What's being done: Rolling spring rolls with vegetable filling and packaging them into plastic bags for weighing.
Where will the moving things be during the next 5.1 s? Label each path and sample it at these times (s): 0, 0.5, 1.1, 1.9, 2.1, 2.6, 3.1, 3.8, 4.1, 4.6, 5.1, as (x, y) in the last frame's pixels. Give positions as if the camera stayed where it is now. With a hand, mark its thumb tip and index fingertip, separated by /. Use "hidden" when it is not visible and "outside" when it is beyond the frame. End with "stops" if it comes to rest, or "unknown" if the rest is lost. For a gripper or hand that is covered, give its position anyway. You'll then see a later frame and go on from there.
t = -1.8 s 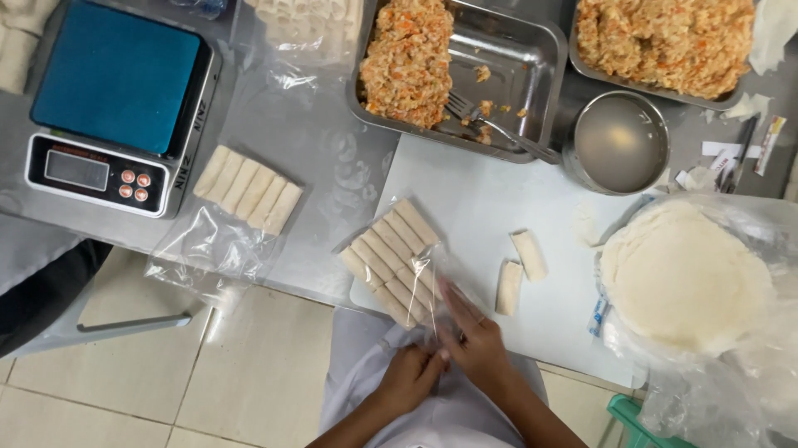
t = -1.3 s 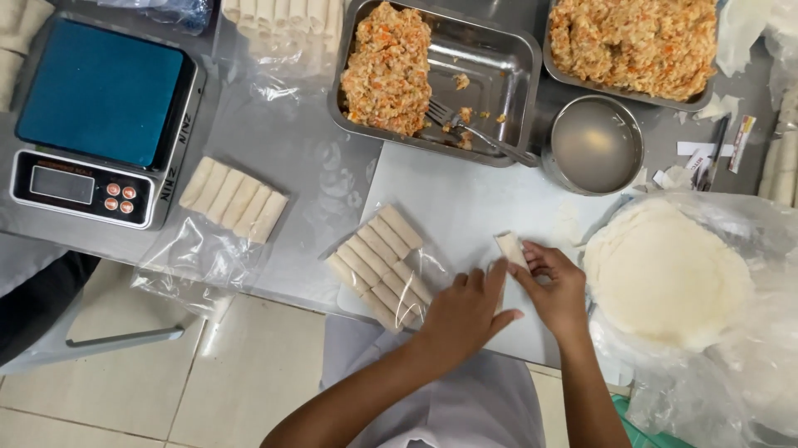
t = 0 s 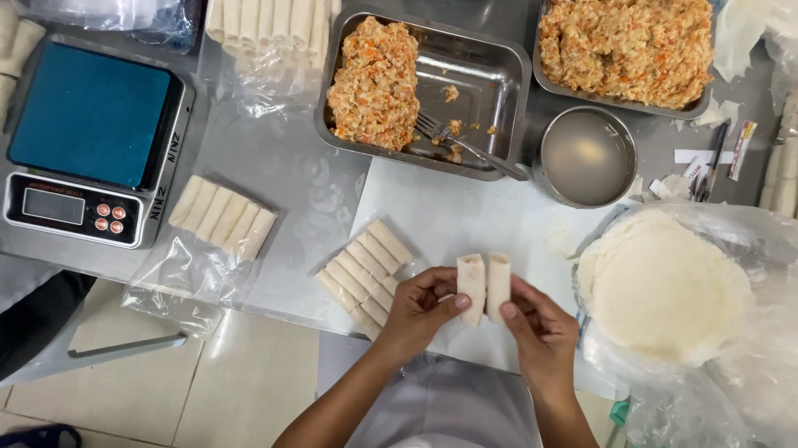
clear bag with two rows of spring rolls: (368, 279) (368, 279) (368, 279) (368, 279) (368, 279) (368, 279) (368, 279) (368, 279) (380, 287) (375, 294) (373, 293)
short pale spring roll: (470, 289) (465, 294) (464, 305) (451, 332) (457, 345) (446, 336) (444, 312) (437, 320) (503, 270) (612, 194) (626, 251)
short pale spring roll: (499, 287) (496, 289) (490, 293) (475, 316) (482, 297) (461, 318) (445, 292) (438, 302) (506, 256) (622, 183) (635, 237)
left hand: (467, 299)/(471, 278) (462, 318)/(472, 289) (458, 317)/(461, 287) (450, 345)/(437, 299) (449, 357)/(436, 324) (447, 353)/(453, 304) (439, 326)/(435, 287) (432, 332)/(427, 286) (369, 291)/(346, 243) (331, 318)/(308, 288) (480, 341)/(462, 295)
right hand: (505, 306)/(513, 276) (492, 317)/(511, 283) (503, 314)/(501, 280) (471, 383)/(490, 308) (504, 325)/(499, 284) (457, 351)/(464, 297) (461, 319)/(467, 311) (444, 338)/(450, 283) (514, 281)/(518, 254) (617, 197)/(630, 172) (627, 256)/(660, 224)

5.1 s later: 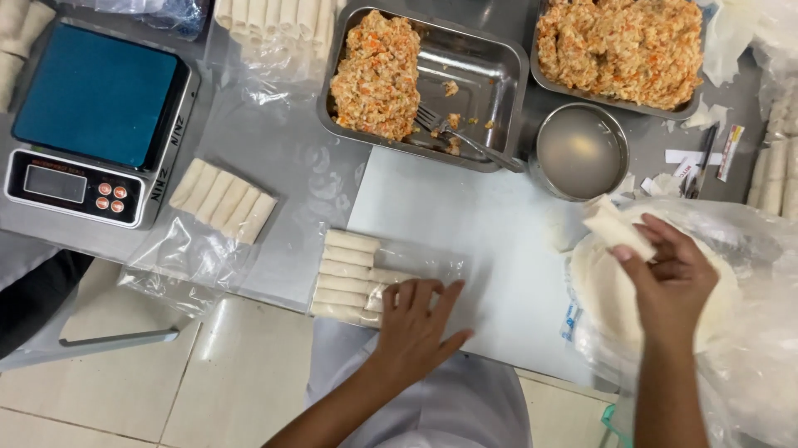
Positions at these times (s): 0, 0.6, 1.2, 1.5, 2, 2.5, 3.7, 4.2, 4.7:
clear bag with two rows of spring rolls: (369, 280) (367, 279) (375, 285) (375, 282) (375, 282) (375, 282) (371, 283) (730, 297) outside
short pale spring roll: (615, 236) (439, 286) (407, 267) (407, 267) (407, 267) (407, 267) hidden hidden hidden
short pale spring roll: (623, 225) (446, 275) (428, 265) (418, 259) (402, 250) (402, 250) hidden hidden hidden
left hand: (473, 329)/(457, 284) (416, 249)/(420, 238) (455, 258)/(454, 259) (430, 236)/(445, 230) (413, 308)/(392, 260) (324, 246)/(371, 210) (440, 256)/(441, 259) (491, 279)/(500, 246) (420, 251)/(424, 227)
right hand: (617, 247)/(649, 217) (446, 297)/(456, 270) (467, 285)/(481, 252) (469, 279)/(478, 246) (469, 269)/(463, 242) (481, 262)/(466, 240) (449, 293)/(462, 264) (773, 338)/(759, 338) outside

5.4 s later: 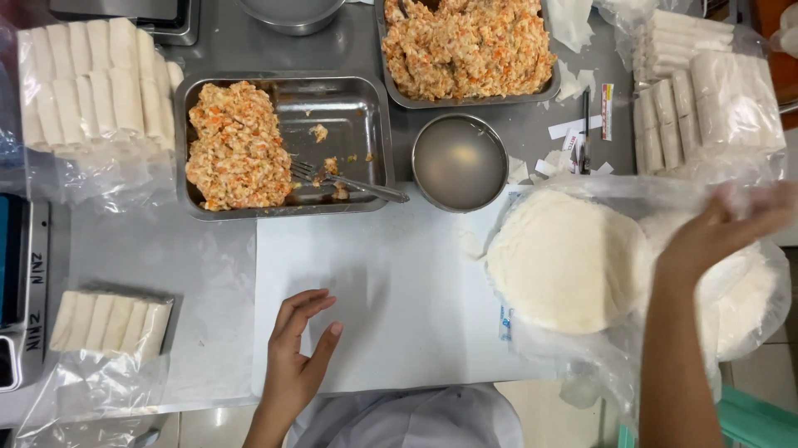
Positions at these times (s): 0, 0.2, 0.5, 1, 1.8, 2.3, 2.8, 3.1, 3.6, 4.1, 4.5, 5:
round wrapper made into a spring roll: hidden (568, 256) (569, 279) (332, 319) (350, 311) stops
metal fork: (347, 182) (347, 182) (347, 182) (347, 182) (347, 182) (347, 182) (347, 182) (347, 182) (347, 175) (349, 176) (356, 170) (367, 204)
small portion of vegetable filling: hidden hidden hidden hidden hidden hidden hidden hidden hidden hidden (165, 224) (153, 264)
left hand: (335, 325)/(334, 299) (345, 332)/(345, 307) (351, 337)/(353, 315) (315, 346)/(308, 349) (367, 365)/(346, 322) (383, 346)/(340, 294) (366, 340)/(329, 298) (361, 340)/(306, 298) (359, 340)/(307, 297) (361, 340)/(310, 299) (354, 338)/(312, 299) (332, 354)/(328, 353)
right hand: (730, 194)/(784, 189) (507, 310)/(519, 264) (586, 302)/(575, 289) (417, 306)/(422, 272) (441, 219)/(464, 163) (384, 340)/(370, 286) (429, 231)/(447, 173) (329, 302)/(308, 252) (350, 177)/(365, 179) (345, 176)/(365, 182) (347, 173)/(371, 181) (364, 204)/(387, 219)

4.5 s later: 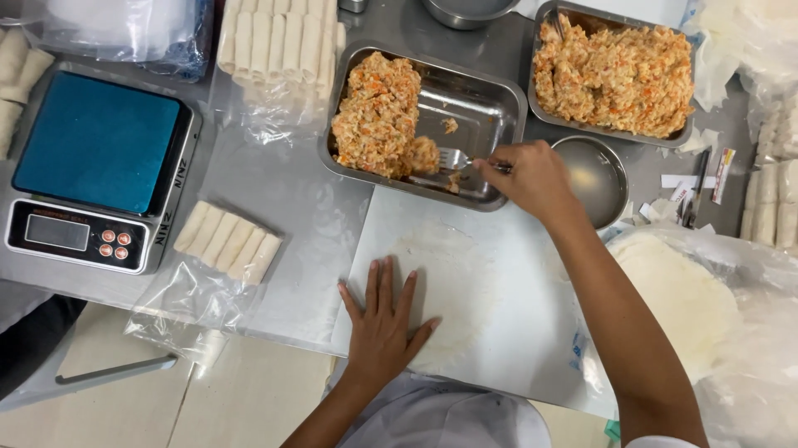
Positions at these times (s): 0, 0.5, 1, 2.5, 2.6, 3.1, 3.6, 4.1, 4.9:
round wrapper made into a spring roll: (434, 292) (434, 292) (434, 292) (441, 281) (440, 279) (443, 293) (441, 289) (426, 281) (443, 276)
metal fork: (481, 163) (488, 197) (511, 342) (490, 168) (493, 174) stops
small portion of vegetable filling: (421, 156) (449, 184) (470, 311) (470, 311) (470, 311) (482, 328) (472, 331) hidden hidden
left hand: (440, 318)/(416, 270) (422, 326)/(419, 325) (427, 367)/(422, 370) (429, 290)/(432, 287) (430, 291)/(441, 274) (421, 334)/(424, 309) (402, 338)/(415, 313) (399, 327)/(411, 318) (441, 328)/(447, 318)
right hand: (477, 163)/(494, 177) (493, 196)/(508, 216) (519, 342)/(550, 363) (495, 171)/(491, 168) (469, 254)/(466, 243) (466, 335)/(464, 312) (467, 337)/(459, 308) (449, 323)/(434, 317) (521, 260)/(530, 235)

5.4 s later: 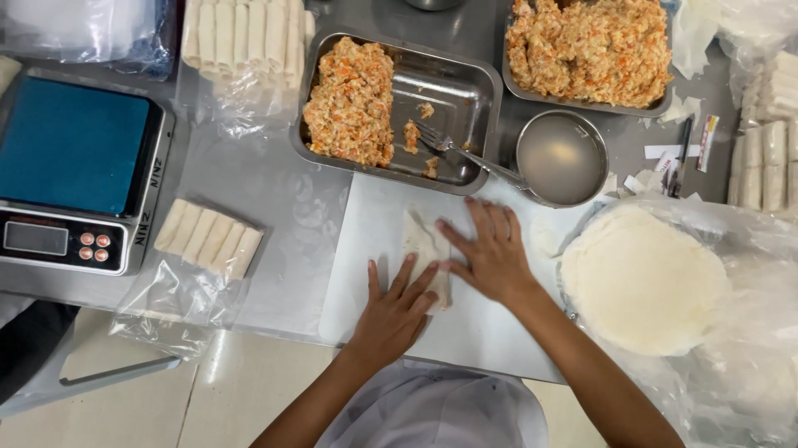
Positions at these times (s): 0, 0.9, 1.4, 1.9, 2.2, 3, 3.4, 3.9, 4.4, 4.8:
round wrapper made into a spring roll: (426, 259) (425, 264) (425, 262) (426, 250) (426, 254) (425, 243) (425, 232) (422, 212) (428, 227) (359, 272)
left hand: (428, 310)/(433, 298) (435, 312)/(433, 290) (419, 309)/(429, 293) (419, 291)/(427, 283) (410, 262)/(406, 266) (405, 234)/(404, 236) (410, 235)/(413, 228) (410, 221)/(409, 207) (418, 238)/(419, 214) (347, 247)/(358, 235)
right hand: (438, 264)/(442, 225) (406, 256)/(406, 211) (431, 311)/(430, 298) (431, 291)/(430, 287) (439, 264)/(436, 264) (439, 238)/(438, 238) (443, 238)/(435, 226) (437, 219)/(433, 206) (435, 240)/(434, 217) (375, 287)/(362, 262)

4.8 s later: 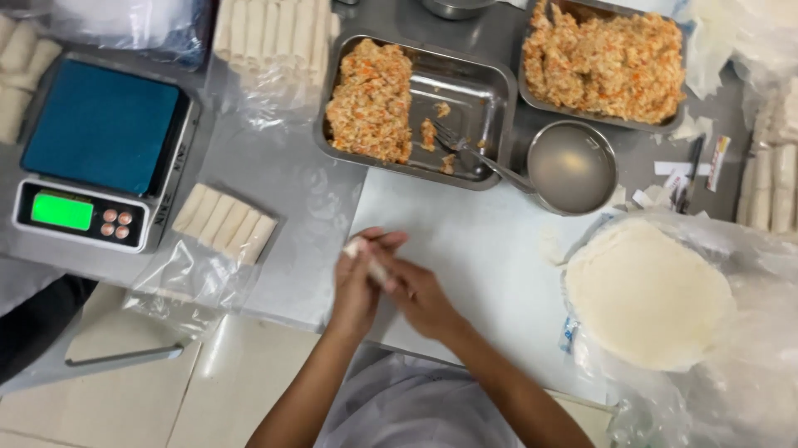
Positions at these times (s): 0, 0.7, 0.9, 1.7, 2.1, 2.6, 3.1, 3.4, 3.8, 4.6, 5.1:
clear bag with one row of spring rolls: (217, 236) (271, 194) stops
round wrapper made into a spring roll: (370, 264) (232, 242) (243, 225) stops
metal fork: (481, 157) (481, 157) (481, 157) (481, 157) (481, 157) (481, 157) (481, 157) (481, 157) (481, 157) (460, 160) (453, 158)
thin round wrapper with a small hole: hidden hidden hidden (465, 293) (415, 286) (479, 381) (433, 270) stops
thin round pale wrapper: hidden (646, 293) (649, 294) (453, 286) (524, 304) (639, 299) stops
left hand: (361, 239)/(372, 228) (213, 229)/(194, 224) (214, 239)/(186, 235) (425, 305)/(428, 291) (360, 281)/(364, 287) (447, 390)/(460, 380) (452, 306)/(448, 256) (441, 308)/(418, 250) (445, 302)/(418, 244) (389, 248)/(379, 217) (363, 171)/(361, 156)
right hand: (386, 279)/(374, 254) (583, 295)/(616, 267) (588, 317)/(608, 295) (448, 327)/(448, 326) (568, 310)/(579, 302) (479, 384)/(459, 344) (519, 222)/(560, 187) (516, 206)/(553, 171) (427, 254)/(433, 207) (455, 160)/(457, 171) (449, 156)/(447, 161)

